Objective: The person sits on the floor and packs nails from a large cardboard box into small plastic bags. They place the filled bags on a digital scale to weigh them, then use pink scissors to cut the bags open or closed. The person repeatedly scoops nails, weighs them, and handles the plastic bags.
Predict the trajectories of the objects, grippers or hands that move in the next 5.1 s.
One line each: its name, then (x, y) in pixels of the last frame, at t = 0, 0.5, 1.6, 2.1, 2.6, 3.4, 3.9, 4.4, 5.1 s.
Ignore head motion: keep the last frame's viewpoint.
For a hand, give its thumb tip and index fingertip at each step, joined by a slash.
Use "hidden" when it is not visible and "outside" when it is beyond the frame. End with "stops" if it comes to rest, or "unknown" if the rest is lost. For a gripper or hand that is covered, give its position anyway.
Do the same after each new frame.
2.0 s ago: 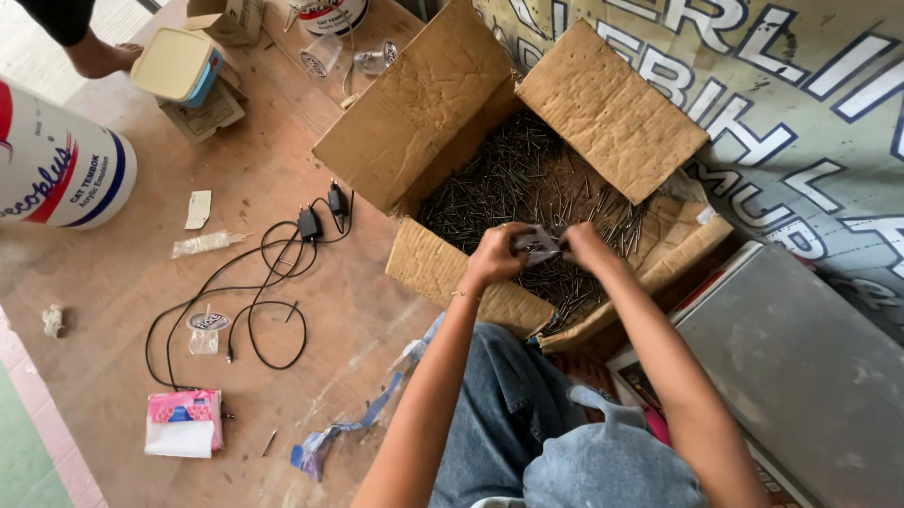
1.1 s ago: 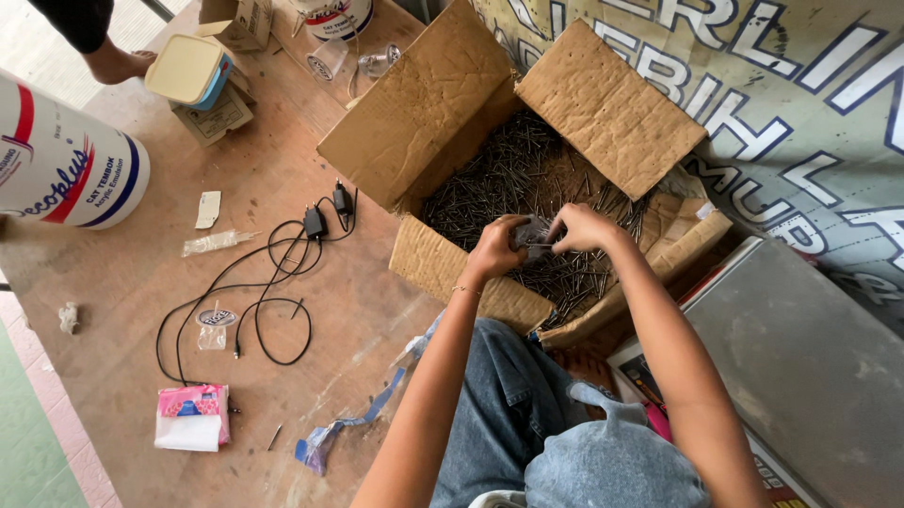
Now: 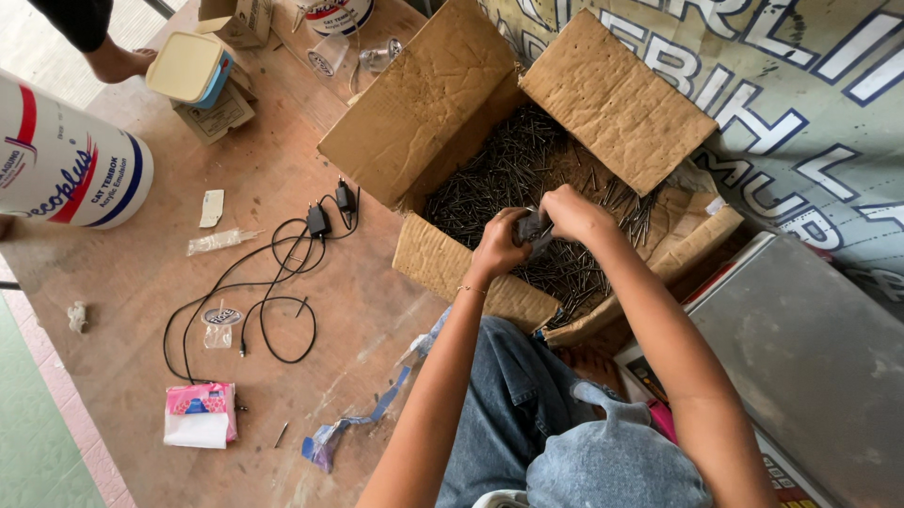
handful of nails: hidden hidden hidden (575, 244) (555, 222) (545, 218) hidden hidden hidden
right hand: (557, 241)/(543, 237) (540, 237)/(524, 219) (565, 260)/(548, 251) (574, 271)/(572, 257) (550, 243)/(545, 227) (538, 230)/(532, 219) (544, 285)/(539, 237) (563, 273)/(551, 247) (573, 279)/(567, 265)

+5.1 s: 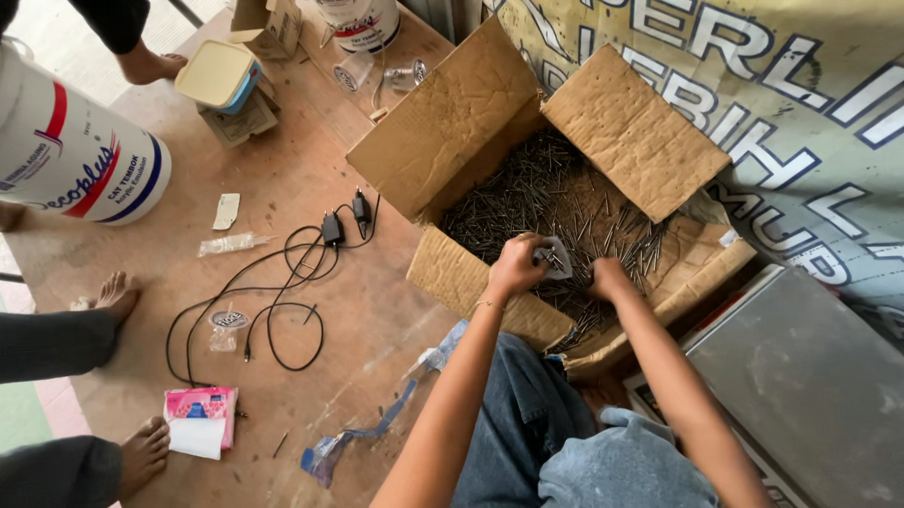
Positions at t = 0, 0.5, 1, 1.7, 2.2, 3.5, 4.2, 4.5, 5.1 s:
handful of nails: (590, 277) (602, 242) (558, 248) hidden hidden hidden hidden hidden hidden
handful of nails: hidden hidden hidden hidden (592, 270) (575, 250) hidden hidden hidden
handful of nails: hidden hidden hidden hidden hidden hidden hidden (584, 285) (561, 252)
right hand: (585, 301)/(579, 287) (588, 265)/(589, 249) (556, 267)/(551, 253) (575, 299)/(557, 262) (583, 292)/(581, 275) (572, 274)/(569, 242) (568, 313)/(577, 292) (576, 316)/(577, 301) (555, 263)/(555, 246)

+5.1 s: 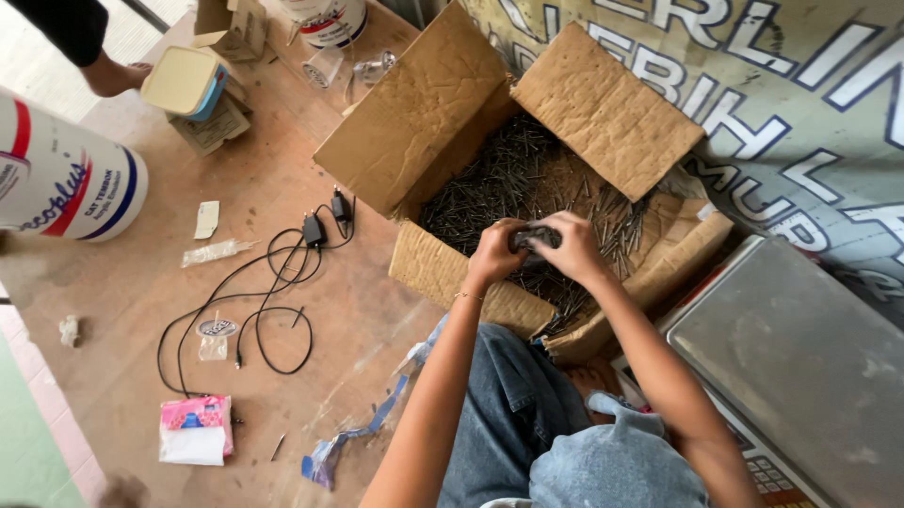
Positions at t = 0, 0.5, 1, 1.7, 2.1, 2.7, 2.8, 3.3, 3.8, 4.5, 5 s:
handful of nails: hidden hidden hidden (558, 207) (544, 226) hidden hidden hidden hidden hidden hidden
handful of nails: hidden hidden hidden hidden hidden hidden hidden (566, 243) (580, 222) (546, 223) hidden
left hand: (535, 255)/(542, 228) (524, 239)/(527, 230) (522, 257)/(532, 242) (533, 253)/(541, 229) (535, 254)/(541, 227) (533, 252)/(543, 226) (534, 252)/(545, 226) (535, 251)/(549, 224) (533, 249)/(543, 223) (533, 250)/(540, 222) (531, 261)/(533, 250)
right hand: (534, 246)/(534, 230) (553, 240)/(555, 243) (498, 208)/(496, 176) (549, 228)/(547, 192) (546, 246)/(535, 214) (559, 257)/(551, 218) (562, 262)/(544, 229) (557, 265)/(554, 248) (581, 244)/(581, 228) (545, 247)/(539, 233) (476, 229)/(459, 191)

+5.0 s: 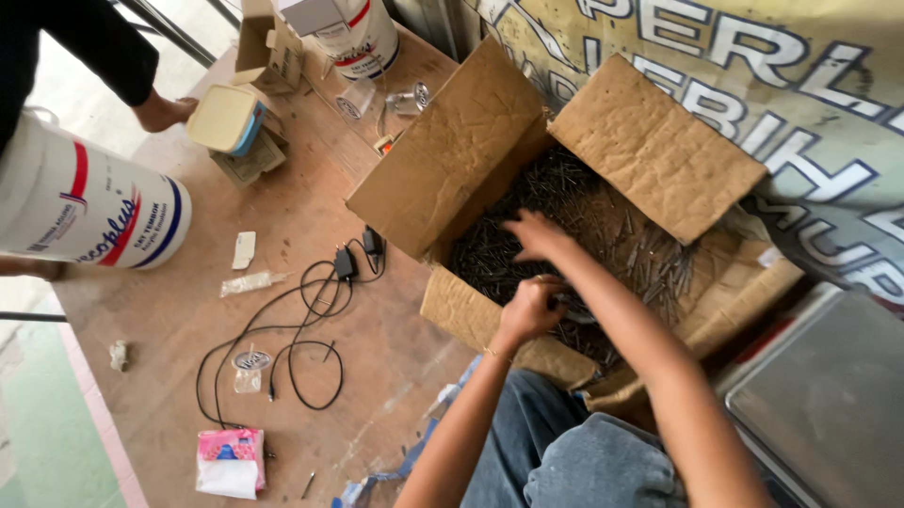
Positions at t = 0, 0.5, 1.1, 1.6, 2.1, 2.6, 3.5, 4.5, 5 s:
handful of nails: hidden hidden (614, 241) (584, 278) hidden hidden hidden hidden hidden
handful of nails: hidden hidden hidden hidden hidden hidden hidden (618, 293) (599, 275)
left hand: (573, 311)/(576, 299) (575, 319)/(570, 311) (573, 298)/(585, 272) (573, 295)/(584, 268) (572, 291)/(589, 277) (576, 298)/(597, 269) (572, 297)/(591, 279) (579, 303)/(590, 277) (574, 298)/(582, 270)
right hand: (512, 271)/(494, 230) (521, 268)/(498, 229) (607, 263)/(603, 249) (589, 296)/(577, 282) (614, 302)/(584, 276) (594, 293)/(599, 287) (612, 312)/(591, 294) (612, 319)/(611, 305) (591, 298)/(590, 282)

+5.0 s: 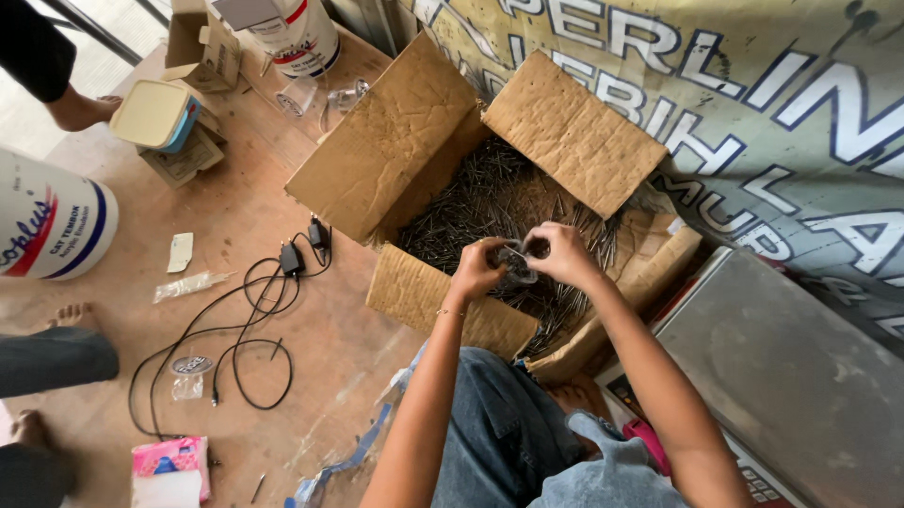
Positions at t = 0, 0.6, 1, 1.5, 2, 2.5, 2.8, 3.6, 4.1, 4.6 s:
small clear plastic bag: (516, 264) (518, 266) (518, 267) (518, 259) (514, 259) (525, 258) (595, 268) (855, 400) (835, 415) (834, 419)
left hand: (512, 270)/(519, 244) (514, 271)/(526, 261) (513, 270)/(530, 257) (509, 261)/(520, 242) (509, 260)/(518, 240) (518, 243)/(521, 232) (588, 245)/(599, 234) (813, 401)/(835, 389) (773, 446)/(799, 396) (773, 444)/(809, 396)
right hand: (528, 269)/(526, 254) (547, 274)/(525, 252) (528, 262)/(534, 267) (542, 271)/(542, 248) (539, 251)/(550, 237) (539, 253)/(542, 245) (634, 278)/(639, 272) (852, 434)/(858, 427) (778, 454)/(855, 446) (811, 456)/(877, 454)

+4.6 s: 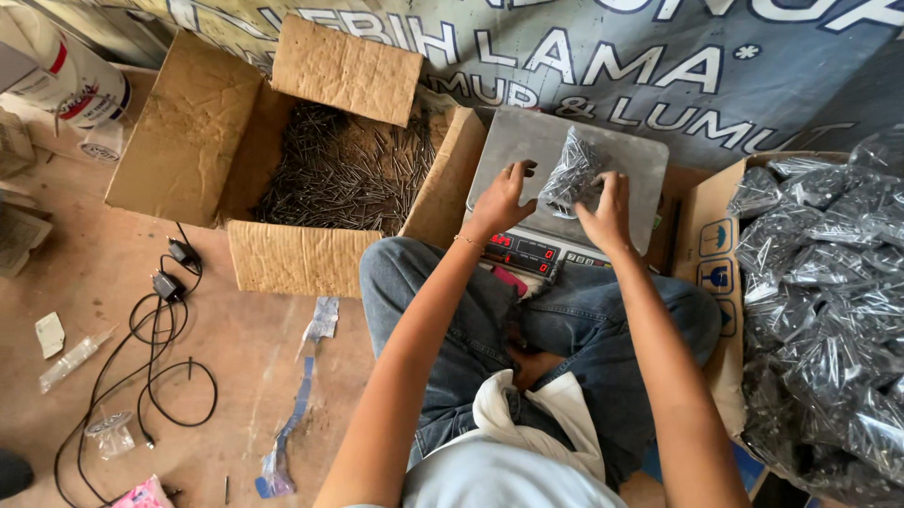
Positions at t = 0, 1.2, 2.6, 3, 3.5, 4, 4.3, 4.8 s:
small bunch of nails: hidden hidden (587, 217) (605, 210) (601, 211) (552, 201) (389, 163) hidden
left hand: (545, 209)/(543, 164) (563, 205)/(567, 179) (554, 191)/(543, 195) (536, 174)/(530, 177) (547, 173)/(544, 170) (532, 160)/(540, 159) (375, 147)/(376, 136) (429, 154)/(420, 133)
right hand: (575, 208)/(595, 181) (559, 202)/(563, 192) (566, 222)/(574, 207) (582, 203)/(595, 196) (578, 203)/(591, 195) (534, 197)/(547, 189) (366, 162)/(380, 144) (449, 190)/(453, 174)

